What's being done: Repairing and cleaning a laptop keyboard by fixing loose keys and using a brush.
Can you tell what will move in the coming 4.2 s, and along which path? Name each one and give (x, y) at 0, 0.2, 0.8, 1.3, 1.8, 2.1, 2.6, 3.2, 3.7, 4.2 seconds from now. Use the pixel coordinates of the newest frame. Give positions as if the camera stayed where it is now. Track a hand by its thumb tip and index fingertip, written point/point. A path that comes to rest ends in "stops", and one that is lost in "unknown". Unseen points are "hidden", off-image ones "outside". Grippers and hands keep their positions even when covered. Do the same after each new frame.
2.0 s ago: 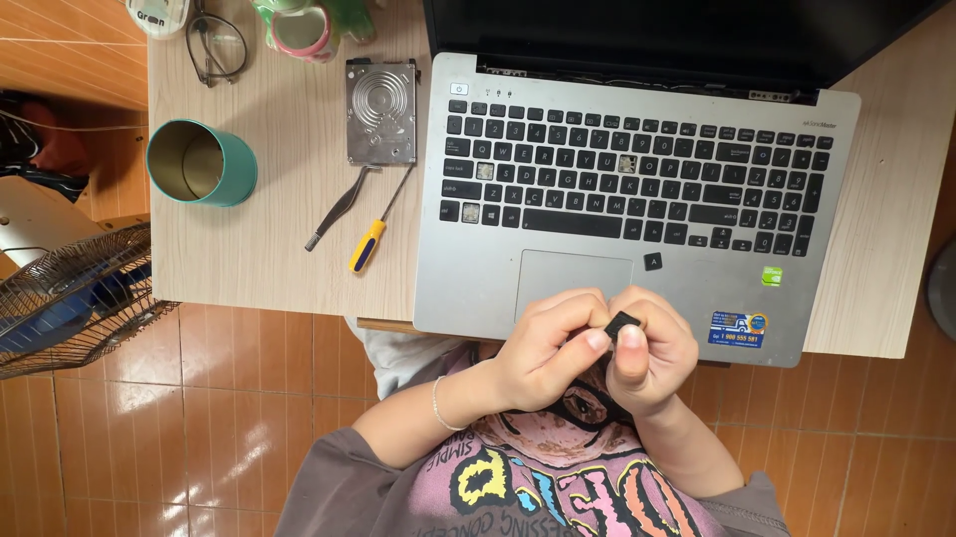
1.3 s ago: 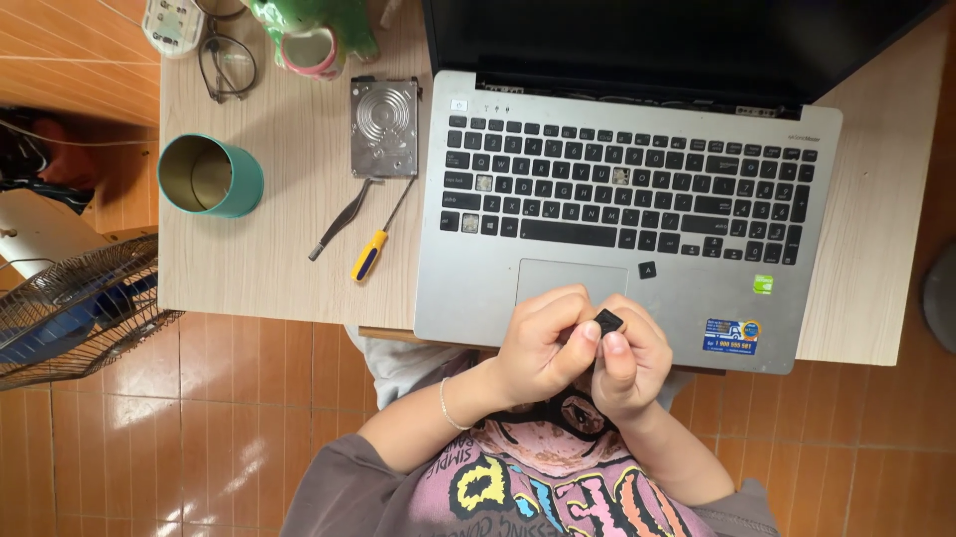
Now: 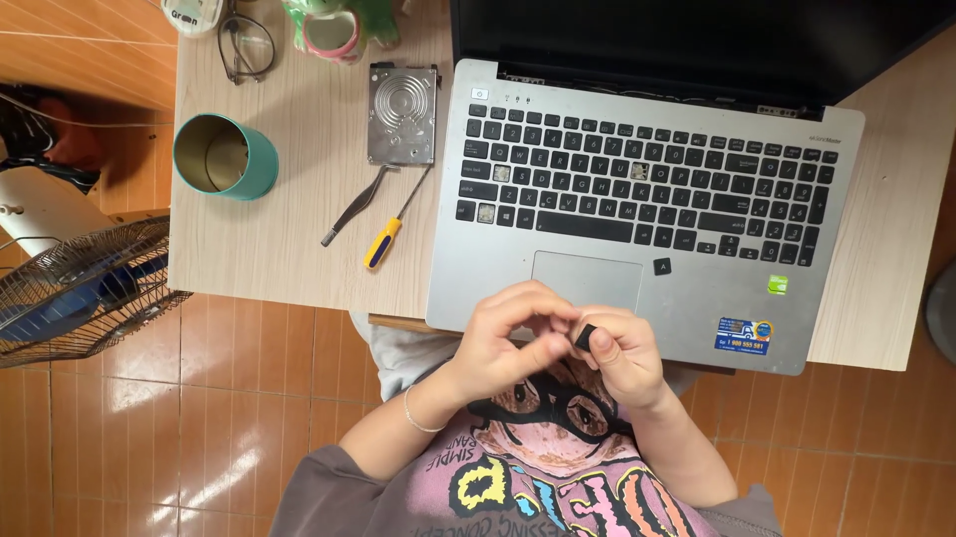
black Fn keycap: (586, 337) (588, 357) (577, 317) (566, 316) (556, 319) (560, 349) (549, 338) (500, 203) (503, 195) (505, 195)
left hand: (560, 332)/(569, 315) (582, 387)/(595, 335) (578, 334)/(582, 293) (555, 323)/(568, 286) (540, 326)/(537, 312) (529, 361)/(533, 341) (532, 348)/(523, 336) (495, 212)/(494, 200) (498, 201)/(495, 195) (501, 199)/(497, 192)
right hand: (601, 336)/(591, 362) (605, 354)/(600, 377) (598, 325)/(588, 328) (579, 327)/(579, 326) (571, 325)/(576, 313) (569, 339)/(579, 325) (556, 339)/(566, 326) (539, 241)/(536, 218) (528, 227)/(519, 200) (532, 227)/(521, 201)

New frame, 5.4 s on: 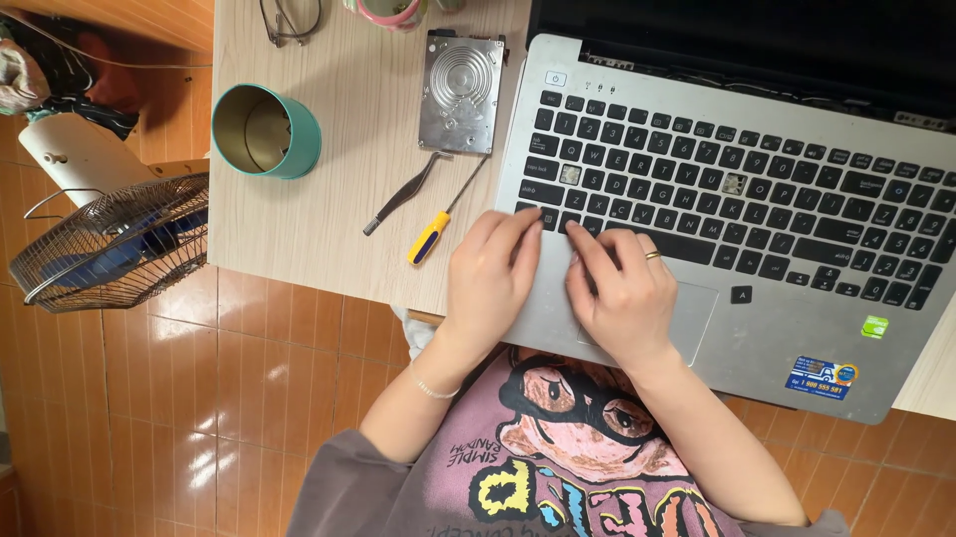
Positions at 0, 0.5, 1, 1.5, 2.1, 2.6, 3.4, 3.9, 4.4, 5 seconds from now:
left hand: (536, 230)/(534, 214) (531, 279)/(546, 221) (533, 295)/(543, 249) (531, 305)/(541, 276) (531, 307)/(542, 280) (532, 311)/(544, 287) stops
right hand: (578, 256)/(571, 225) (565, 267)/(556, 222) (561, 270)/(560, 224) (557, 282)/(561, 217) (553, 279)/(557, 229) (570, 296)/(569, 262) (577, 307)/(581, 274) (557, 323)/(577, 284) (556, 320)/(579, 281) (585, 235)/(563, 223)

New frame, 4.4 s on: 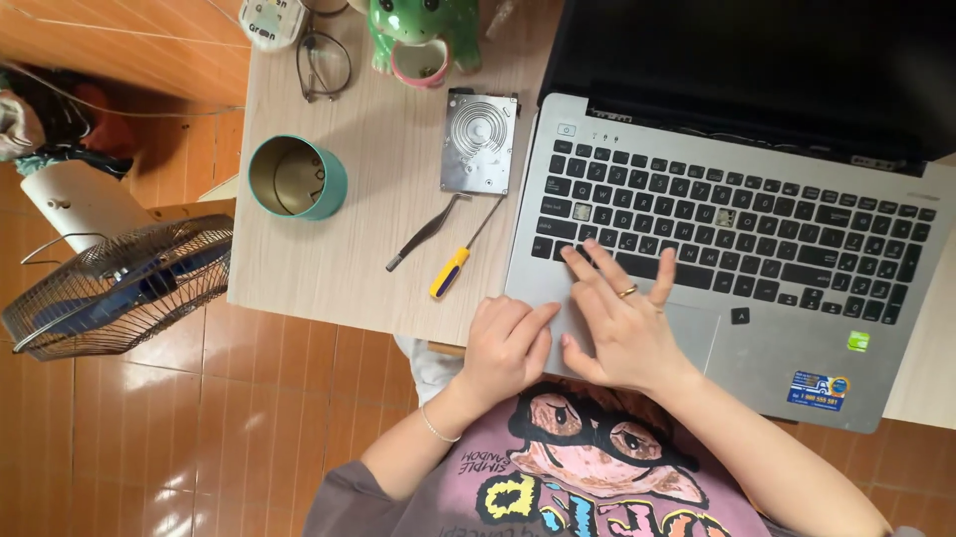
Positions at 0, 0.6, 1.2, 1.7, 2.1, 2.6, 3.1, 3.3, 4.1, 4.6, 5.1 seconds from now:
left hand: (546, 323)/(557, 303) (544, 322)/(556, 304) (542, 323)/(553, 305) (541, 324)/(553, 305) (541, 322)/(552, 302) (541, 320)/(554, 301) (543, 320)/(553, 301) (542, 319)/(550, 303) (544, 321)/(552, 305) (575, 290)/(562, 246) (581, 276)/(568, 236)
right hand: (562, 333)/(581, 297) (585, 255)/(565, 245) (599, 247)/(586, 247) (582, 248)/(567, 243) (559, 261)/(566, 246) (560, 260)/(567, 244) (552, 274)/(562, 243) (556, 280)/(562, 240) (572, 305)/(570, 258) (581, 324)/(589, 288) (588, 324)/(592, 295)

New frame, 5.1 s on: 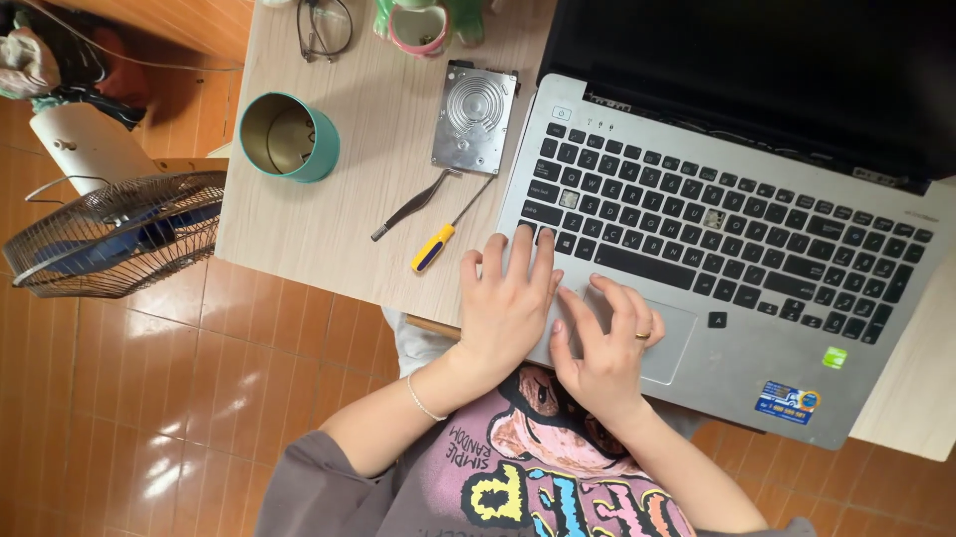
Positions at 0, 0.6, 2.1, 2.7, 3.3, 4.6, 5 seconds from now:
black A keycap: (717, 319) (717, 319) (717, 319) (708, 308) (709, 412) (605, 243) (579, 212)
left hand: (554, 272)/(545, 230) (559, 281)/(545, 240) (565, 286)/(555, 243) (599, 314)/(607, 282) (660, 410)/(693, 397) (515, 298)/(513, 246) (520, 298)/(521, 250)
right hand: (557, 322)/(564, 293) (562, 324)/(568, 297) (665, 336)/(679, 321) (698, 319)/(716, 304) (704, 432)/(706, 421) (621, 247)/(623, 234) (594, 247)/(589, 243)

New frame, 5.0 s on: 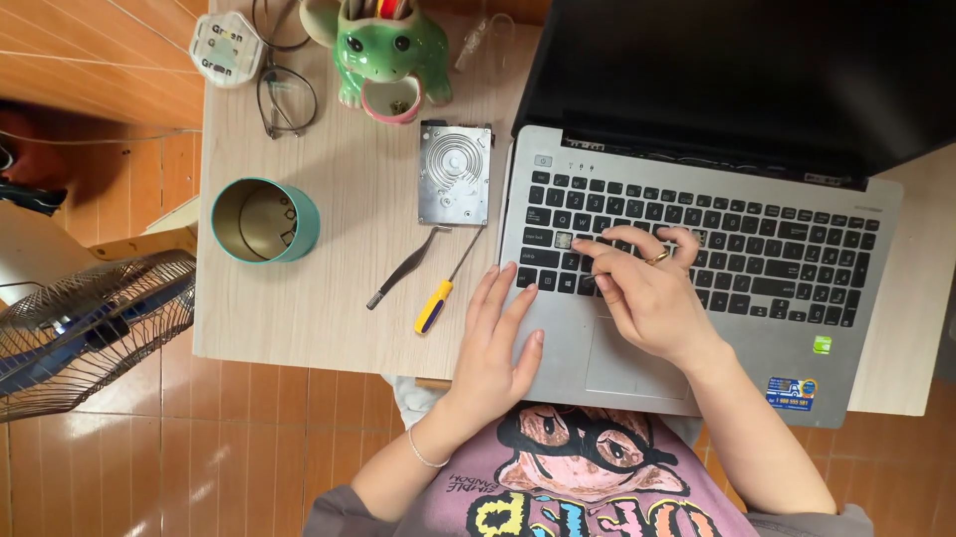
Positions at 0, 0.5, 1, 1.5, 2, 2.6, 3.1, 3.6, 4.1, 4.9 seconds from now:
left hand: (537, 334)/(532, 289) (539, 332)/(535, 288) (541, 331)/(536, 286) (542, 330)/(538, 286) (542, 331)/(538, 288) (543, 332)/(538, 288) (545, 333)/(542, 290) (545, 332)/(543, 287) (544, 333)/(542, 289) (570, 274)/(560, 231)
right hand: (601, 274)/(595, 272) (595, 273)/(597, 275) (597, 269)/(597, 269) (595, 239)/(601, 232) (582, 240)/(589, 239) (595, 247)/(597, 239) (575, 268)/(576, 238) (593, 286)/(583, 246) (601, 288)/(598, 246) (606, 284)/(577, 240)

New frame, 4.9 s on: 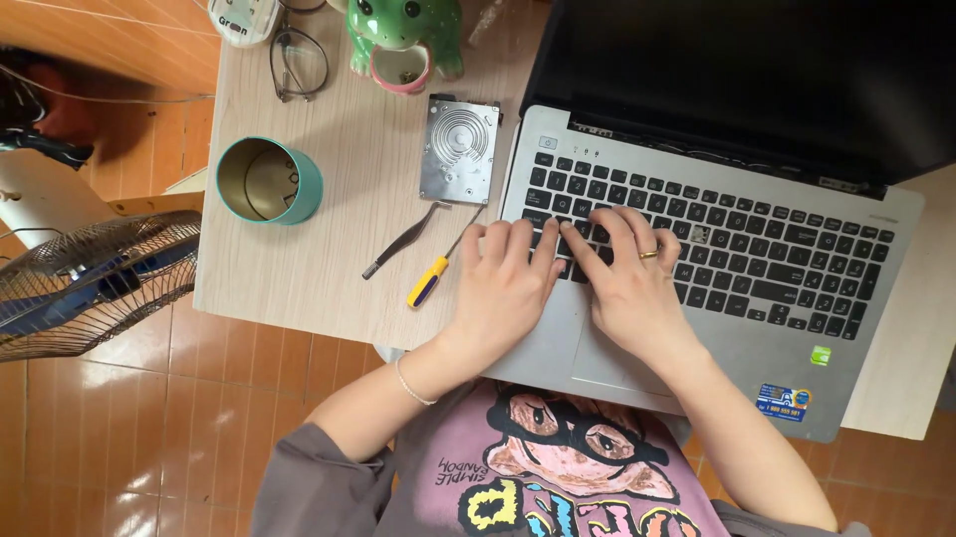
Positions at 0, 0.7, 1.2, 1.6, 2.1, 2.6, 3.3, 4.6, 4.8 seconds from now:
left hand: (557, 261)/(550, 217) (555, 268)/(546, 224) (564, 267)/(553, 223) (554, 261)/(540, 232) (564, 275)/(560, 223) (574, 267)/(553, 220) (584, 256)/(569, 217) (561, 247)/(552, 208) (553, 254)/(564, 225)
right hand: (596, 275)/(568, 228) (586, 269)/(576, 218) (582, 281)/(572, 232) (576, 273)/(572, 220) (605, 285)/(607, 233) (656, 283)/(653, 248) (659, 286)/(652, 255) (572, 257)/(570, 211) (563, 256)/(572, 209)

